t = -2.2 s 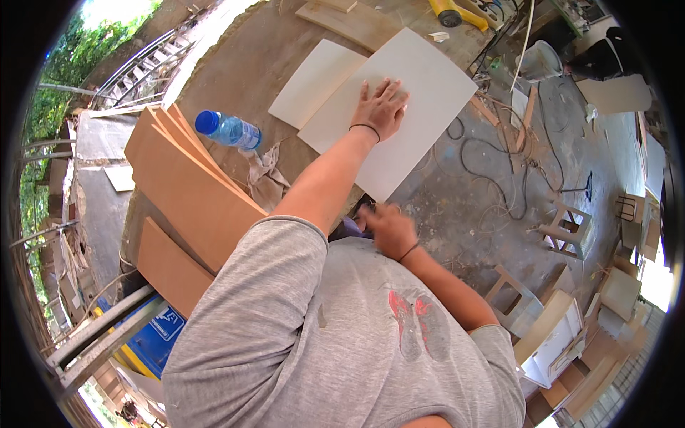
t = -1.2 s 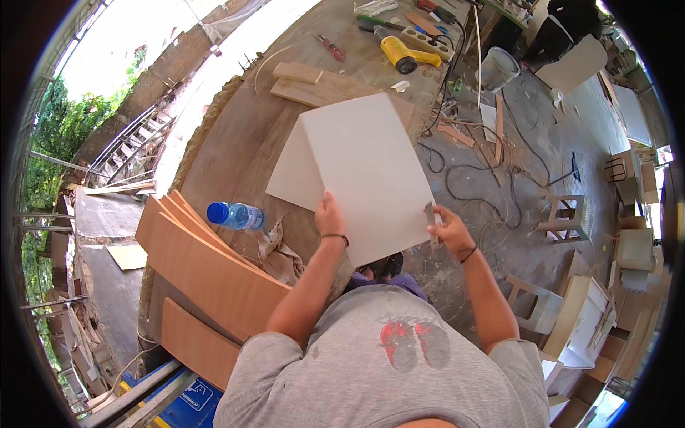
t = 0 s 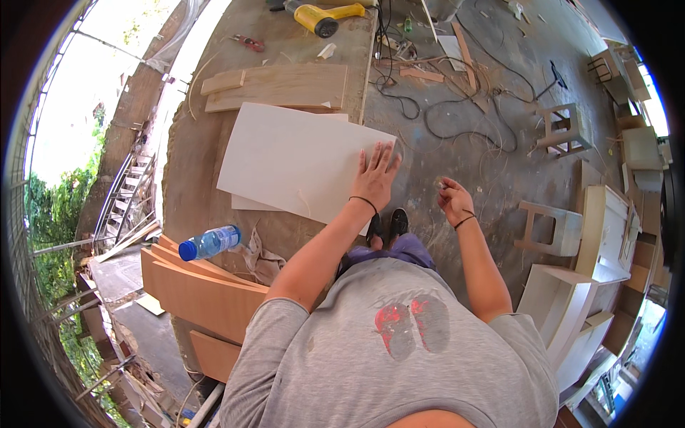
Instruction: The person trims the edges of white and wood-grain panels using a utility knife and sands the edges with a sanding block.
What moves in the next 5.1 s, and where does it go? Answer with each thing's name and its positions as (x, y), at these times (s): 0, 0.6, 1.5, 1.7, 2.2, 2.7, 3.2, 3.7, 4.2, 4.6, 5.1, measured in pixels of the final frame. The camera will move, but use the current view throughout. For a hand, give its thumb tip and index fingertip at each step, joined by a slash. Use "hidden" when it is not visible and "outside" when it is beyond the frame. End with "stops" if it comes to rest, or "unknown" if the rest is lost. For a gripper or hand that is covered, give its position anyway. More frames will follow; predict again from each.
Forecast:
utility knife blade: (441, 186) (374, 222) (381, 154) (390, 159) (382, 175) (382, 173) (380, 180) (388, 134) (382, 152) (378, 203) (379, 183)
left hand: (386, 179)/(387, 155) (335, 153)/(312, 137) (328, 159)/(309, 140) unknown
right hand: (444, 184)/(442, 178) (382, 226)/(380, 218) (397, 158)/(392, 154) (398, 168)/(391, 164) (393, 185)/(385, 183) (392, 184)/(387, 180) (396, 175)/(389, 174) (398, 140)/(400, 138) (395, 149)/(396, 148) (388, 199)/(382, 196) (394, 176)/(395, 175)

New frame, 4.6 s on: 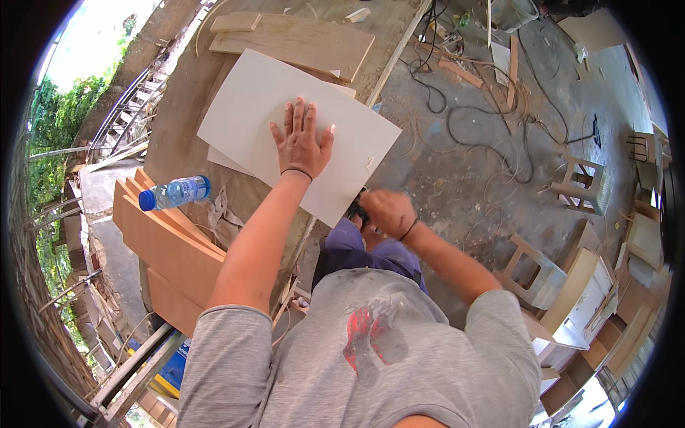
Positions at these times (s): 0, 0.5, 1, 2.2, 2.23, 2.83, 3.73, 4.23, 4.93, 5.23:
utility knife blade: (361, 196) (370, 174) (386, 143) (413, 138) (410, 134) (394, 146) (375, 169) (363, 179) (363, 190) (375, 169)
right hand: (373, 195)/(367, 190) (388, 173)/(389, 171) (403, 147)/(403, 145) (413, 146)/(410, 131) (412, 143)/(408, 126) (400, 165)/(385, 144) (383, 190)/(367, 174) (369, 195)/(353, 177) (370, 202)/(356, 185) (378, 185)/(364, 168)

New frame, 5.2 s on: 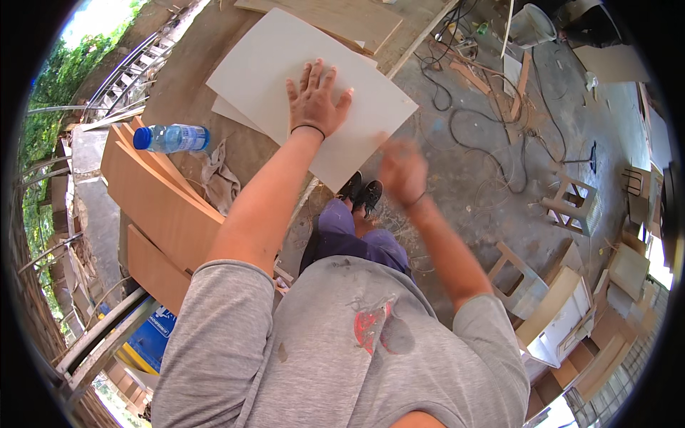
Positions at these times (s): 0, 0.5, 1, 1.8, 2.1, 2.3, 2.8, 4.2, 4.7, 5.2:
white and wood-grain panel: (313, 96) (313, 95) (311, 96) (314, 87) (313, 89) (320, 91) (337, 103) (314, 103) stops
utility knife blade: (385, 142) (371, 150) (368, 149) (471, 199) (445, 245) (450, 250) (462, 241) (335, 159) (365, 123) (368, 125)
right hand: (385, 160)/(374, 139) (378, 166)/(363, 146) (379, 163)/(360, 146) (465, 207)/(474, 190) (431, 251)/(445, 241) (436, 255)/(451, 247) (453, 241)/(469, 229) (344, 166)/(345, 162) (375, 133)/(371, 128) (374, 133)/(372, 131)

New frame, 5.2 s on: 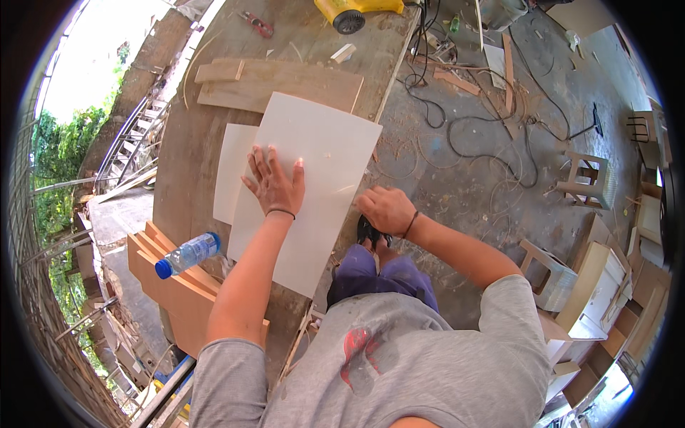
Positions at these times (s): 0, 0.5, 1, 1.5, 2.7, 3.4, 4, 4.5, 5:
utility knife blade: (356, 200) (365, 171) (383, 127) (397, 115) (412, 101) (408, 154) (364, 177) (356, 186) (326, 268)
right hand: (363, 207)/(362, 205) (369, 186)/(367, 182) (397, 137)/(393, 135) (401, 125)/(398, 122) (416, 116)/(417, 118) (412, 146)/(406, 141) (373, 185)/(359, 173) (360, 196)/(352, 187) (333, 281)/(323, 273)

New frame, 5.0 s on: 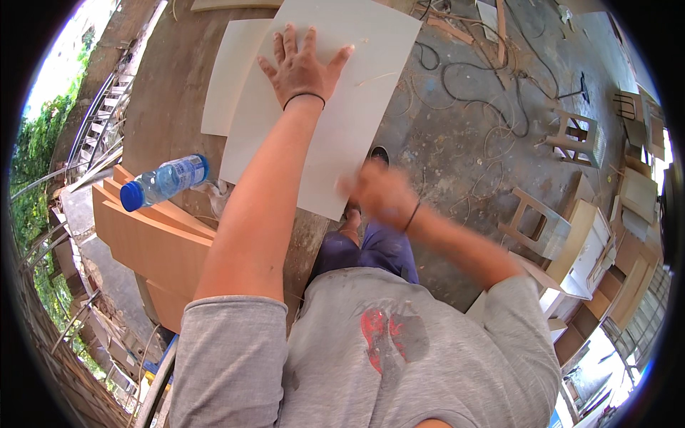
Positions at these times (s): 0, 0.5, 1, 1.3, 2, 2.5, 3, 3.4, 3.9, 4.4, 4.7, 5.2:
utility knife blade: (347, 187) (423, 22) (331, 238) (364, 156) (328, 251) (330, 249) (416, 52) (418, 38) (394, 88) (375, 127) (323, 254) (338, 215)
right hand: (356, 203)/(344, 194) (428, 33)/(418, 19) (351, 249)/(330, 240) (377, 169)/(359, 154) (342, 248)/(325, 237) (344, 254)/(328, 247) (422, 70)/(403, 56) (428, 52)/(410, 42) (404, 99)/(384, 87) (382, 147)/(366, 132) (338, 260)/(321, 254) (348, 232)/(331, 214)

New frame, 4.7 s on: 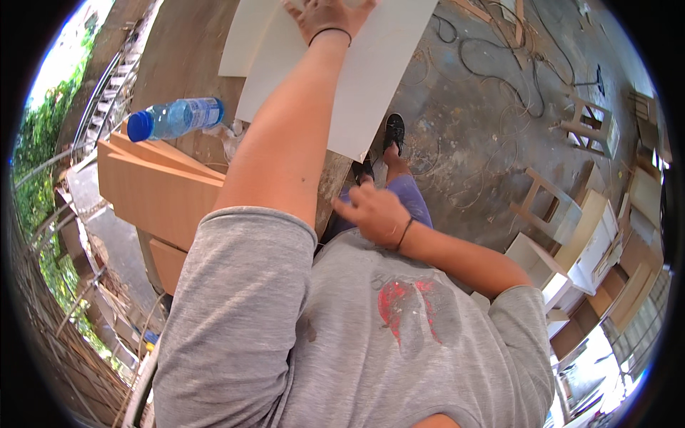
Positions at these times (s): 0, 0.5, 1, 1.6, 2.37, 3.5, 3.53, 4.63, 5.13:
white and wood-grain panel: (337, 59) (341, 49) (335, 40) (335, 35) (329, 38) outside outside (336, 25) (336, 28)
utility knife blade: (341, 203) (358, 163) (397, 166) (439, 171) (492, 85) (468, 20) (469, 21) outside hidden
left hand: (372, 0)/outside outside (362, 36)/(357, 12) (378, 103)/(390, 87) outside outside outside (339, 33)/(313, 17) (339, 36)/(313, 19)
right hand: (357, 211)/(339, 203) (368, 181)/(351, 161) (401, 184)/(392, 168) (439, 182)/(436, 163) (491, 94)/(489, 80) (467, 29)/(463, 16) (467, 29)/(463, 17) outside outside

